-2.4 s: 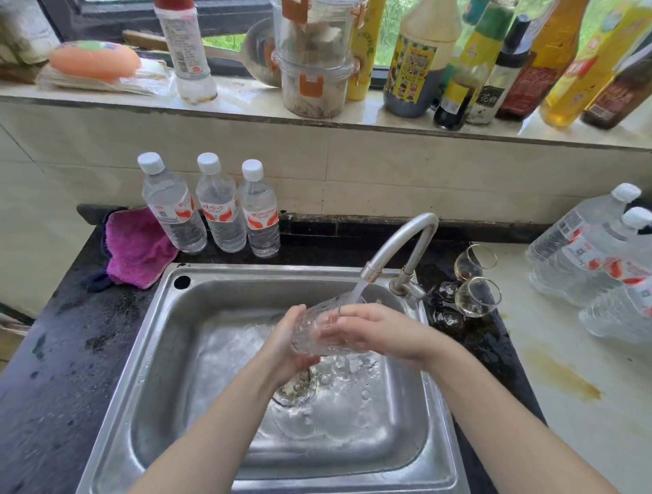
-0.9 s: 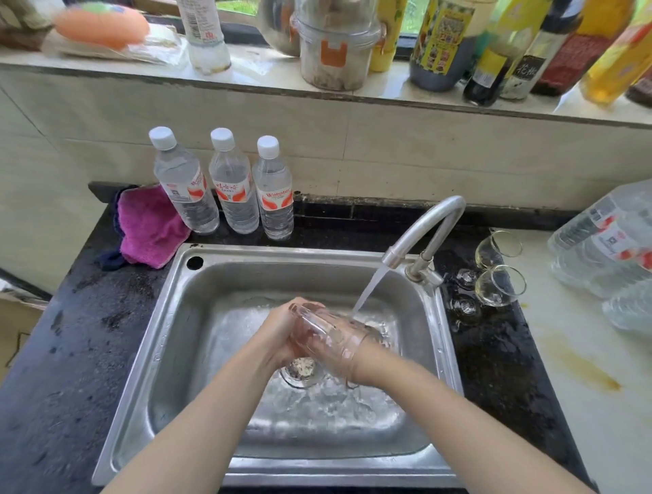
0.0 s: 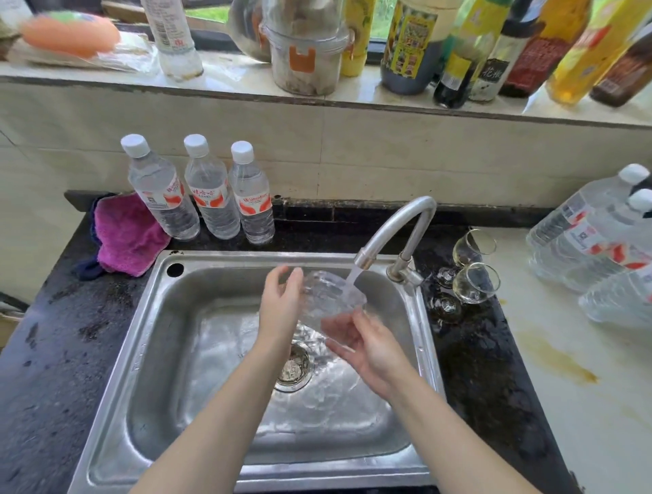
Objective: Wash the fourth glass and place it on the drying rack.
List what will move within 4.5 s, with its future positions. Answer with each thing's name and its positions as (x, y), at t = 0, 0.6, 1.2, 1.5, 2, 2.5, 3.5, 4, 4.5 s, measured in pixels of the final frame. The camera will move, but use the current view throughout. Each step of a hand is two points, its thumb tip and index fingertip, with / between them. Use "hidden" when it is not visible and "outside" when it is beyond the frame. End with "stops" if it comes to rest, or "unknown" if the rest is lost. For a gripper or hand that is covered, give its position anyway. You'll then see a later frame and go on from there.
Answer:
clear patterned glass mug: (329, 301) (354, 306) (352, 310) (350, 293) (340, 291) (360, 290) (353, 299) (355, 298) (362, 289)
left hand: (297, 267)/(296, 262) (361, 276)/(356, 278) (343, 263)/(373, 281) (344, 261)/(341, 275) (338, 260)/(343, 273) (370, 277)/(356, 252) (341, 246)/(363, 268) (338, 268)/(361, 285) (379, 276)/(377, 269)
right hand: (353, 307)/(333, 320) (381, 270)/(365, 279) (386, 276)/(368, 281) (346, 290)/(357, 264) (340, 260)/(331, 273) (385, 245)/(343, 265) (370, 265)/(336, 276) (346, 271)/(347, 277) (382, 262)/(361, 274)

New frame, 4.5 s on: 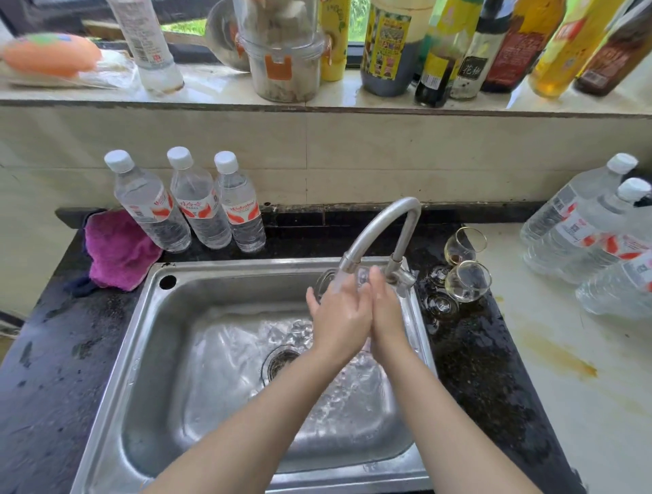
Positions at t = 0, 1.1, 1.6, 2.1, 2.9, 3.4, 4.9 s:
clear patterned glass mug: (351, 293) (344, 301) (354, 307) (348, 303) (334, 287) (332, 297) (334, 311)
left hand: (366, 280)/(366, 272) (324, 281)/(347, 292) (334, 273)/(336, 291) (308, 267)/(320, 294) (320, 256)/(349, 275) (333, 273)/(340, 285) (331, 284)/(332, 286)
right hand: (370, 265)/(351, 278) (353, 256)/(335, 268) (340, 302)/(368, 281) (325, 317)/(369, 268) (336, 286)/(352, 260) (333, 293)/(336, 274) (357, 262)/(360, 299)

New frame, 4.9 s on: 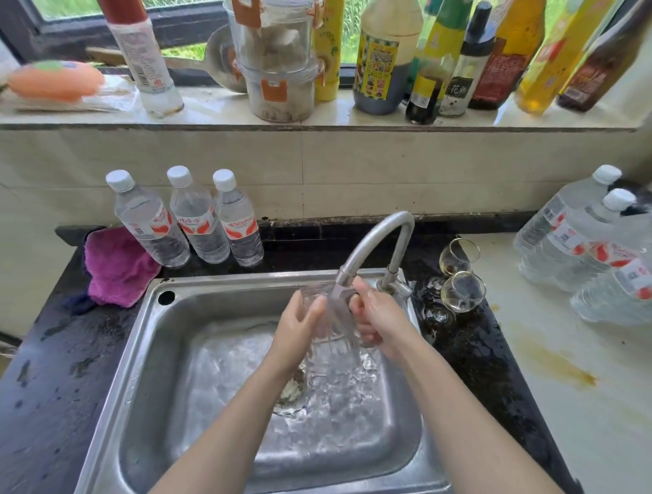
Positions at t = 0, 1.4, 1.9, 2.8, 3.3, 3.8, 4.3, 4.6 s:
clear patterned glass mug: (332, 324) (363, 316) (368, 396) hidden hidden hidden hidden hidden
left hand: (328, 297)/(329, 298) (365, 321)/(348, 282) (322, 395)/(314, 360) unknown
right hand: (353, 275)/(357, 311) (380, 310)/(370, 333) (387, 366)/(377, 394) unknown

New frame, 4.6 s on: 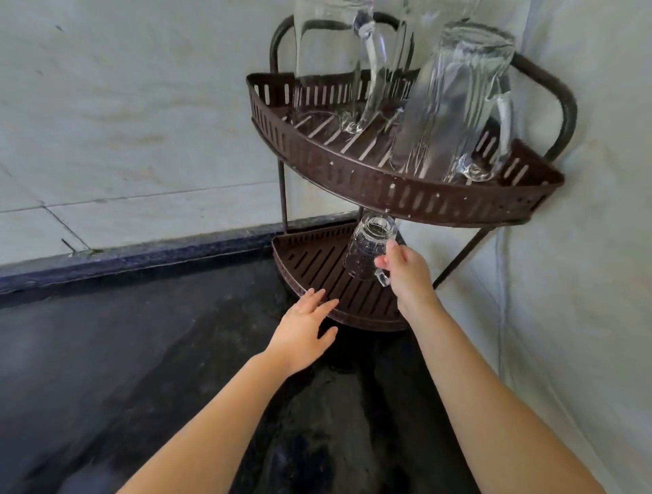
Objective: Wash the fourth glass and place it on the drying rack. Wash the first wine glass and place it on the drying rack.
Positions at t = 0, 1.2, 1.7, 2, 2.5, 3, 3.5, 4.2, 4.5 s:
clear patterned glass mug: (369, 245) (358, 285) hidden hidden hidden hidden hidden hidden hidden
left hand: (337, 323)/(336, 292) outside unknown
right hand: (392, 239)/(377, 256) (187, 455)/(182, 438) unknown

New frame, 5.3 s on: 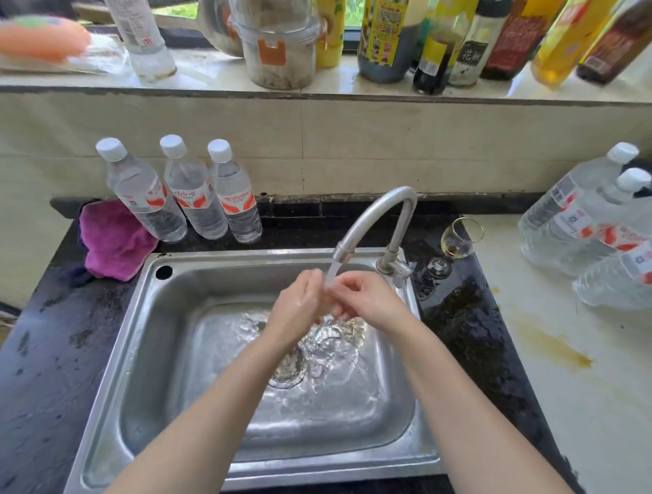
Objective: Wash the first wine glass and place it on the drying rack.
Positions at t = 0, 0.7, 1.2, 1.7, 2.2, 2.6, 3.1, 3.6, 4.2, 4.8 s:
gold-rimmed wine glass: (324, 303) (325, 300) (316, 306) (321, 301) (318, 304) (320, 303) (310, 304) (322, 303) (311, 318) (321, 297)
left hand: (318, 269)/(329, 290) (322, 272)/(332, 293) (313, 277)/(327, 312) (313, 271)/(327, 299) (318, 273)/(331, 304) (317, 269)/(333, 293) (308, 274)/(317, 308) (323, 273)/(332, 295) (315, 285)/(304, 321) (314, 260)/(331, 289)
right hand: (325, 284)/(321, 297) (327, 284)/(316, 293) (320, 305)/(314, 314) (318, 296)/(307, 300) (325, 297)/(319, 307) (322, 285)/(315, 295) (320, 312)/(307, 316) (326, 289)/(322, 306) (321, 297)/(317, 282) (326, 305)/(330, 307)

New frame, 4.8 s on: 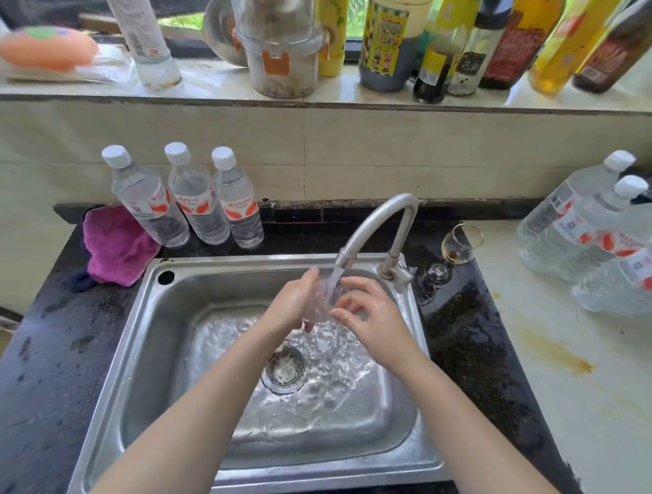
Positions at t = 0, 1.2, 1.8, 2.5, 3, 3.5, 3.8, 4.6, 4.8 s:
left hand: (317, 265)/(333, 295) (319, 265)/(325, 290) (320, 271)/(327, 295) (314, 267)/(325, 301) (321, 274)/(316, 292) (318, 264)/(319, 290) (324, 263)/(327, 290) (338, 298)/(323, 271) (316, 271)/(336, 291)
right hand: (329, 310)/(332, 312) (319, 295)/(309, 301) (324, 285)/(317, 294) (314, 309)/(312, 317) (324, 294)/(325, 309) (328, 279)/(325, 286) (330, 269)/(320, 283) (354, 303)/(330, 307) (353, 302)/(324, 303)

